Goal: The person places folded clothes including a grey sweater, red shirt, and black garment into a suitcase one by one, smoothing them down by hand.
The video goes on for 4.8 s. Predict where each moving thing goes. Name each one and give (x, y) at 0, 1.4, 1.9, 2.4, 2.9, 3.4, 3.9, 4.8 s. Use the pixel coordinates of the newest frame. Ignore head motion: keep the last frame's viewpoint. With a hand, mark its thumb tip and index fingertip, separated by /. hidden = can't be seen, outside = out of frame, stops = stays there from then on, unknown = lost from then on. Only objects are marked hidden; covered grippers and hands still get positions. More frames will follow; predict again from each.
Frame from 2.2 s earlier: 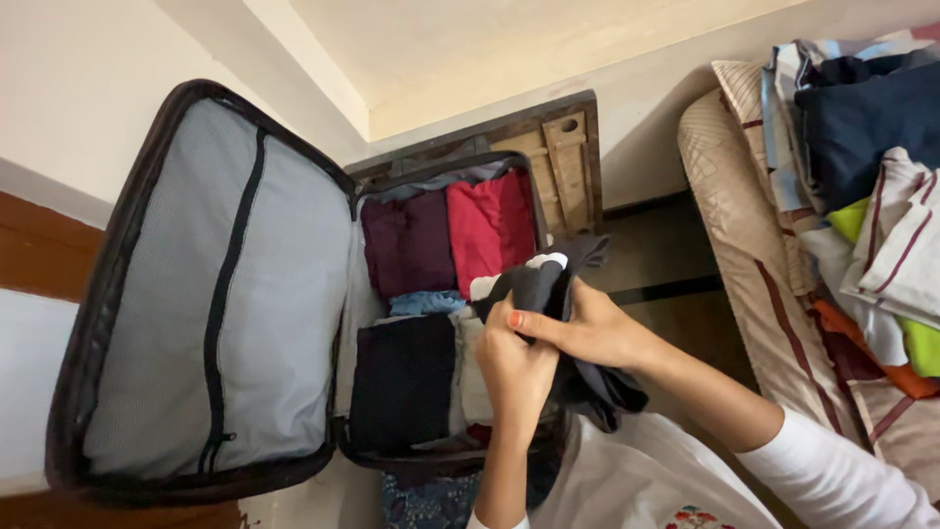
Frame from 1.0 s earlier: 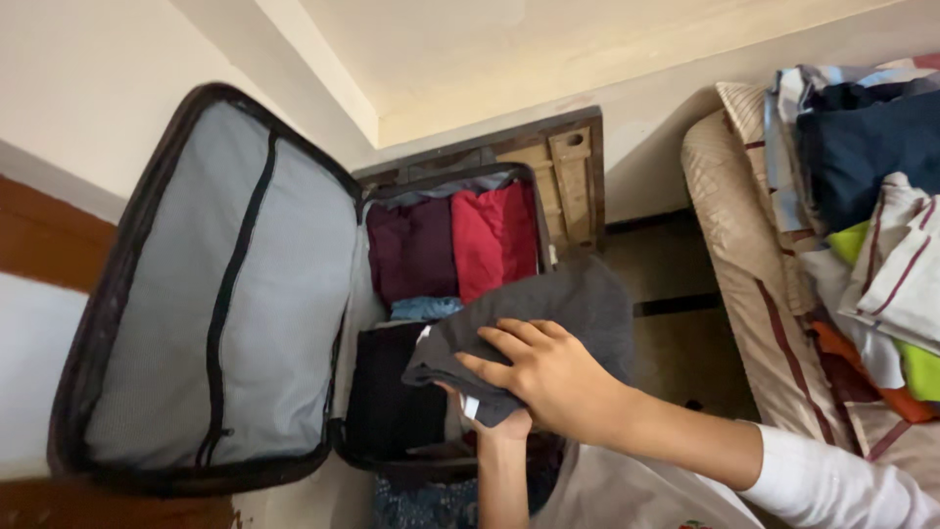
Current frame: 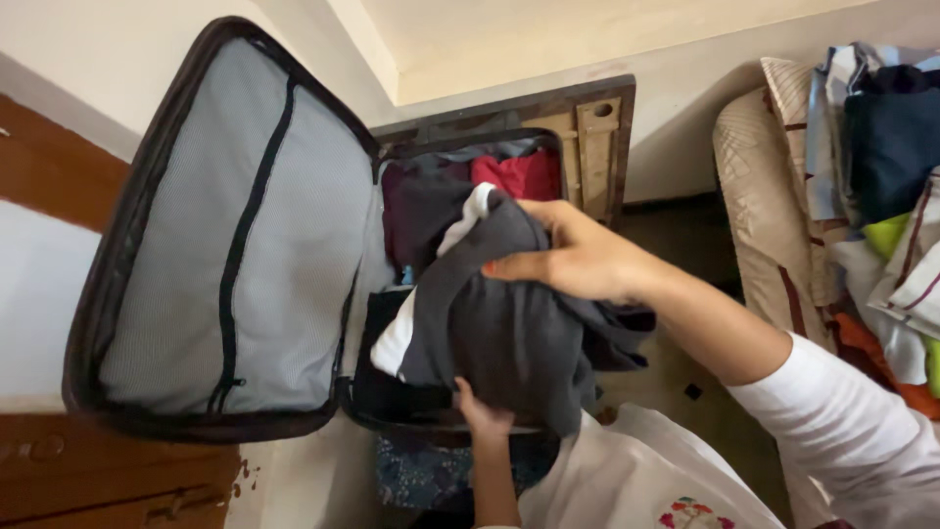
dark grey garment with white trim: (502, 316) (480, 331) (495, 332) (503, 323) (498, 317) (506, 323) (504, 323) (496, 303)
left hand: (459, 375)/(485, 348) (484, 392)/(434, 393) (475, 371)/(431, 356) (486, 370)/(445, 360) (472, 349)/(474, 348) (481, 368)/(453, 351) (488, 363)/(460, 322) (502, 338)/(475, 292)
right hand: (489, 276)/(471, 248) (508, 317)/(512, 299) (531, 374)/(536, 332) (531, 403)/(503, 371) (534, 383)/(512, 338) (530, 397)/(514, 378) (530, 395)/(535, 386) (522, 335)/(519, 319)

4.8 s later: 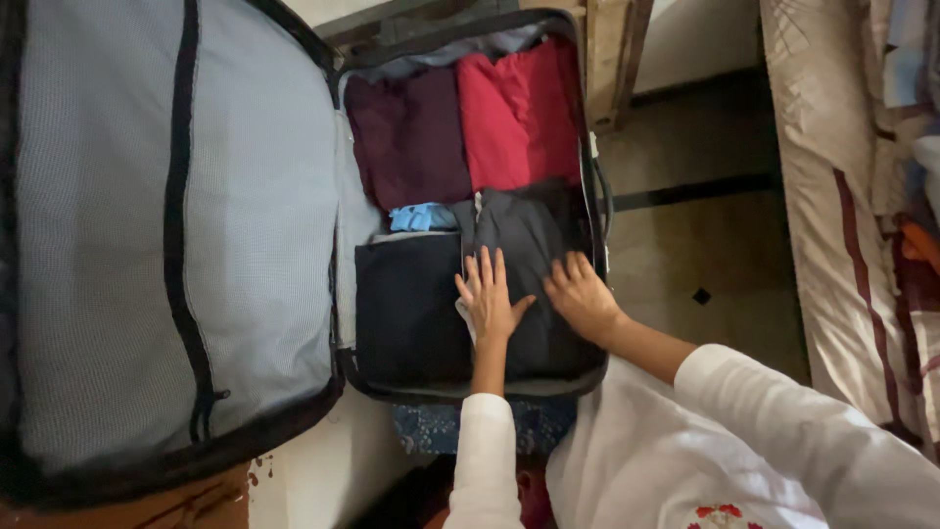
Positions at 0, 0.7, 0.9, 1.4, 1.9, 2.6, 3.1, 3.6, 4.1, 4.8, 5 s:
left hand: (532, 298)/(495, 250) (523, 275)/(483, 231) (523, 276)/(483, 232) (520, 273)/(482, 232) (527, 280)/(500, 268) (826, 221)/(818, 200) outside outside outside outside outside
right hand: (558, 294)/(551, 276) (556, 256)/(541, 233) (552, 254)/(539, 231) (546, 268)/(533, 243) (551, 289)/(542, 262) (769, 280)/(799, 225) outside outside outside outside outside

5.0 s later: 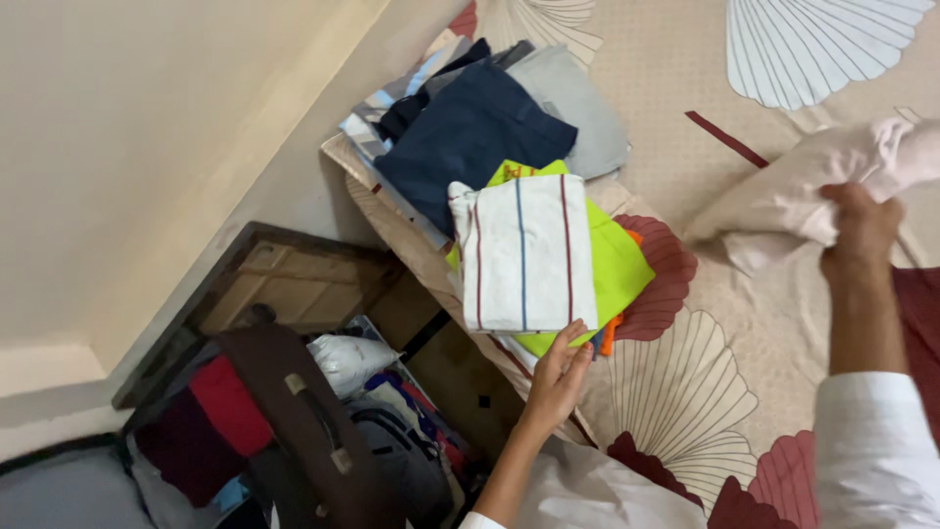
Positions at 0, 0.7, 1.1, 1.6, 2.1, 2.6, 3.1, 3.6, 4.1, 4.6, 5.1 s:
pale pink sweater: (815, 188) (380, 431) (283, 509) (284, 518) outside outside outside outside outside outside outside
left hand: (589, 345)/(580, 321) (380, 449)/(386, 401) outside/(317, 503) (323, 523)/(325, 492) (272, 528)/(279, 489) outside/(265, 493) outside outside outside outside outside
right hand: (830, 198)/(832, 180) outside/(326, 492) outside outside outside outside outside outside outside outside/(245, 517) outside

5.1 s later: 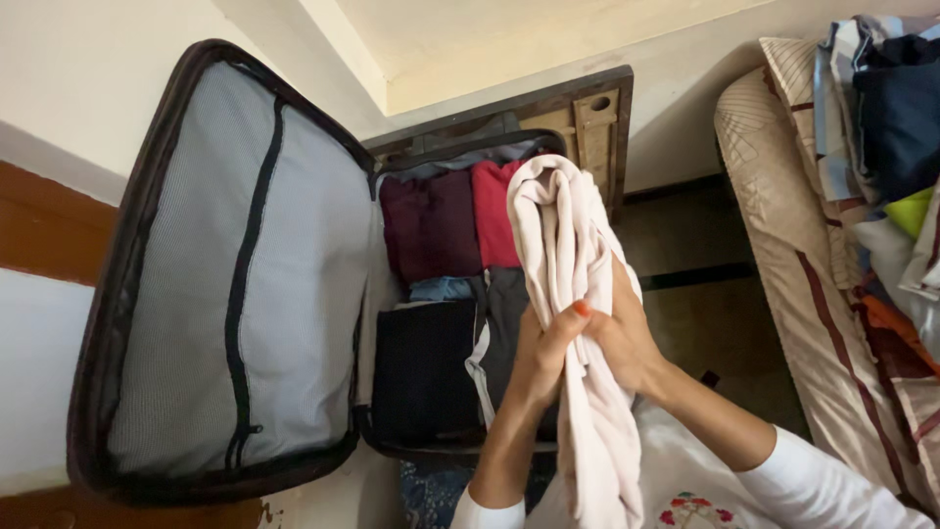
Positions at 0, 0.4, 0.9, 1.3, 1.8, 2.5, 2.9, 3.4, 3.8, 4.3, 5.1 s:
pale pink sweater: (577, 309) (566, 318) (568, 340) (567, 340) (559, 332) (559, 324) (562, 317) (567, 315) (569, 319) (614, 344) (641, 300)
left hand: (575, 301)/(586, 274) (577, 303)/(559, 260) (551, 325)/(545, 286) (538, 309)/(538, 273) (533, 303)/(521, 269) (500, 299)/(482, 269) (500, 304)/(478, 279) (532, 312)/(516, 286) (535, 320)/(526, 294) (581, 354)/(580, 328) (618, 381)/(566, 336)
right hand: (581, 307)/(582, 243) (564, 348)/(583, 246) (584, 301)/(566, 265) (588, 304)/(587, 281) (576, 330)/(590, 300) (615, 299)/(600, 269) (631, 291)/(618, 272) (582, 335)/(562, 299) (577, 336)/(571, 299) (613, 373)/(581, 255) (700, 302)/(737, 225)

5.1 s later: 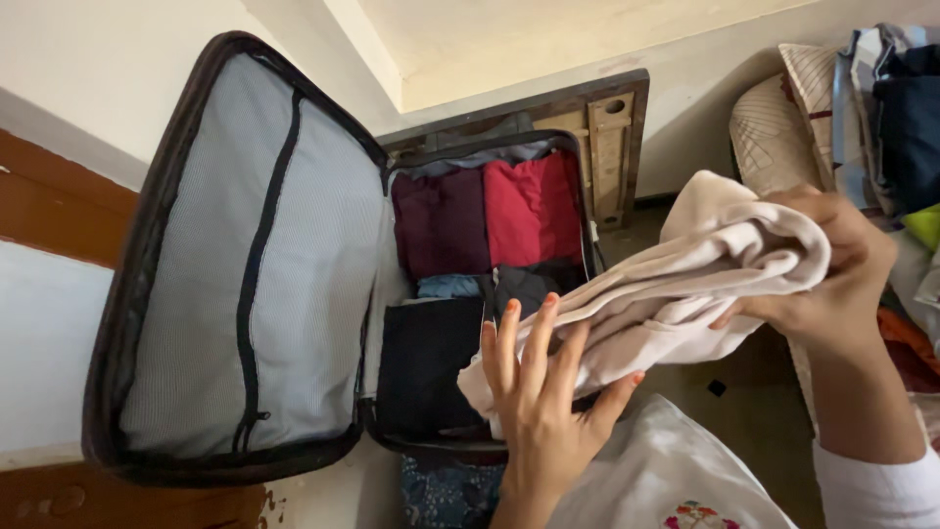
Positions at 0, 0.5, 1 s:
pale pink sweater: (661, 294) (685, 311) (682, 312)
left hand: (635, 374)/(584, 327) (607, 373)/(594, 344) (618, 382)/(606, 375)
right hand: (720, 297)/(759, 223) (757, 323)/(790, 242) (733, 308)/(764, 252)

